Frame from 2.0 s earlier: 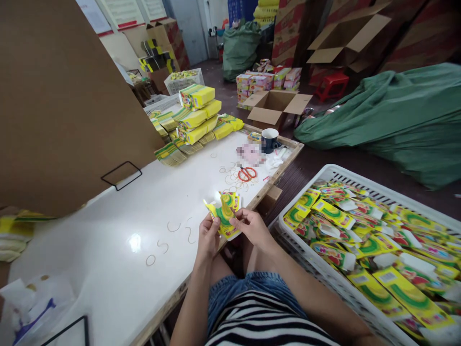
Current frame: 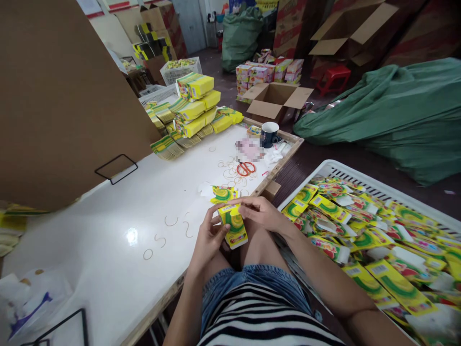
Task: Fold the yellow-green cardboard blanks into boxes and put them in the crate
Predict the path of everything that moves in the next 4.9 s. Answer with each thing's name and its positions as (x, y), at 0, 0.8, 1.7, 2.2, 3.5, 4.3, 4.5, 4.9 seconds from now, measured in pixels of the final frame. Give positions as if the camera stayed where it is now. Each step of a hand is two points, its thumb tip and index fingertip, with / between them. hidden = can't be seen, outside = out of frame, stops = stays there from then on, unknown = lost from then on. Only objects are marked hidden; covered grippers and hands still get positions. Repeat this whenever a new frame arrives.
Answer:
yellow-green cardboard box blank: (233, 225) (238, 223) (251, 223) (316, 186) hidden hidden hidden hidden
yellow-green cardboard box blank: (224, 194) (224, 194) (224, 194) (224, 194) (226, 213) (246, 225) (253, 236) (250, 227)
left hand: (232, 225)/(225, 206) (238, 225)/(230, 204) (250, 222)/(239, 200) (230, 210)/(225, 199) (224, 213)/(225, 206) (240, 225)/(229, 204) (246, 231)/(234, 208) (247, 227)/(240, 210)
right hand: (235, 210)/(228, 208) (239, 215)/(234, 204) (254, 210)/(245, 204) (313, 184)/(306, 180) (231, 212)/(233, 211) (245, 216)/(240, 203) (248, 212)/(247, 217) (249, 216)/(243, 211)

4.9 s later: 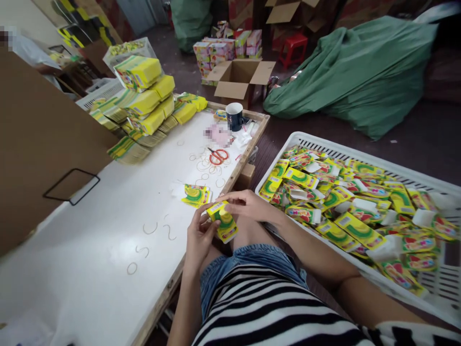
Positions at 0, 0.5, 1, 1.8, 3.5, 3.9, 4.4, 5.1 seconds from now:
yellow-green cardboard box blank: (223, 221) (224, 218) (250, 203) hidden hidden hidden hidden hidden
yellow-green cardboard box blank: (195, 195) (195, 195) (195, 195) (195, 192) (203, 222) (210, 230) (209, 220) (211, 219)
left hand: (221, 221)/(213, 205) (223, 220)/(216, 203) (236, 212)/(224, 193) (211, 208)/(207, 200) (202, 222)/(191, 206) (208, 228)/(193, 205) (210, 221)/(203, 206) (211, 220)/(202, 204)
right hand: (221, 209)/(216, 206) (225, 213)/(219, 200) (249, 192)/(242, 188) (206, 188)/(209, 180) (205, 212)/(200, 201) (207, 207)/(204, 200) (214, 213)/(205, 202) (213, 211)/(208, 201)

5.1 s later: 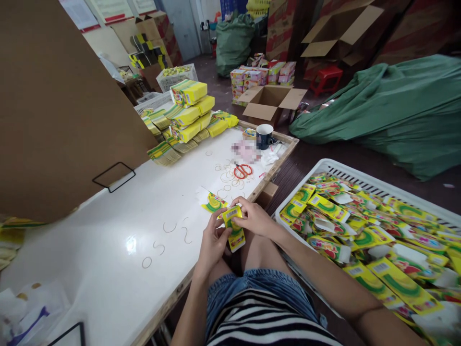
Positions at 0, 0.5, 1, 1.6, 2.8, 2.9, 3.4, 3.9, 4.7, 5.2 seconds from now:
yellow-green cardboard box blank: (234, 227) (232, 227) (304, 188) hidden hidden hidden hidden hidden hidden hidden
yellow-green cardboard box blank: (213, 203) (213, 203) (213, 203) (217, 200) (209, 209) (208, 209) (206, 214) (210, 216) (203, 214) (205, 217)
left hand: (233, 228)/(226, 211) (231, 228)/(222, 210) (250, 213)/(240, 194) (223, 212)/(223, 204) (218, 225)/(219, 213) (217, 226)/(219, 215) (216, 232)/(218, 221) (210, 233)/(211, 222) stops
right hand: (236, 220)/(232, 209) (234, 216)/(229, 209) (315, 192)/(306, 189) (249, 190)/(246, 188) (220, 206)/(222, 202) (220, 206)/(221, 199) (216, 215)/(218, 212) (225, 197)/(221, 195) (208, 218)/(212, 215) (213, 215)/(217, 214)

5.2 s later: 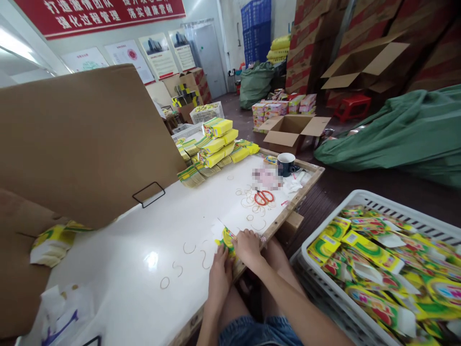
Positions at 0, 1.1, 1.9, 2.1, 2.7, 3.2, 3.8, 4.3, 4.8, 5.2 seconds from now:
yellow-green cardboard box blank: (226, 240) (231, 248) (247, 267) (248, 264) (250, 255) (270, 263) hidden hidden hidden hidden
left hand: (231, 260)/(231, 249) (225, 241)/(229, 237) (241, 260)/(231, 240) (242, 257)/(230, 233) (248, 253)/(240, 235) (267, 255)/(260, 239) (246, 252)/(242, 230) (176, 259)/(174, 249) (201, 176)/(182, 174) (199, 178)/(186, 176)
right hand: (234, 240)/(238, 239) (234, 242)/(235, 246) (243, 240)/(245, 247) (246, 236)/(241, 227) (250, 248)/(245, 232) (263, 242)/(258, 239) (311, 229)/(310, 224) (249, 209)/(248, 212) (246, 207)/(244, 210) (245, 206)/(243, 210)

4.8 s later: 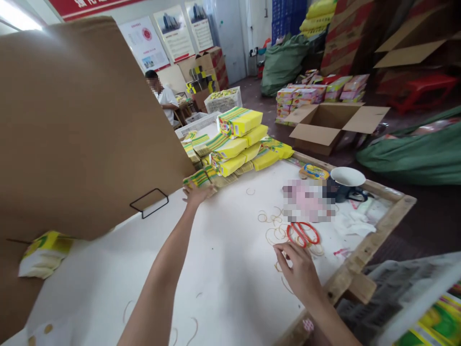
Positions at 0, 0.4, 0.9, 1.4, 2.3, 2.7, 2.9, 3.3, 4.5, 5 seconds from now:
bundle of yellow-green blanks: (200, 180) (200, 181) (200, 178) (207, 228) (227, 280) (232, 285) (236, 288) (238, 290) (237, 295) (232, 292)
red-handled scissors: (302, 233) (302, 233) (302, 233) (302, 233) (302, 233) (302, 233) (297, 228) (294, 226) (260, 339) (242, 302)
left hand: (212, 186)/(188, 181) (209, 187)/(192, 182) (206, 180)/(189, 178) (196, 245)/(196, 223) (191, 293)/(180, 267) (216, 288)/(198, 265) (217, 295)/(216, 278) (223, 288)/(228, 296) (229, 285)/(217, 276) (198, 254)/(195, 257)
right hand: (277, 250)/(273, 252) (276, 250)/(272, 251) (274, 249)/(270, 252) (274, 251)/(271, 254) (218, 282)/(226, 258) (255, 250)/(255, 248) (293, 231)/(294, 228) (298, 233)/(300, 227) (254, 309)/outside (247, 314)/(240, 296)

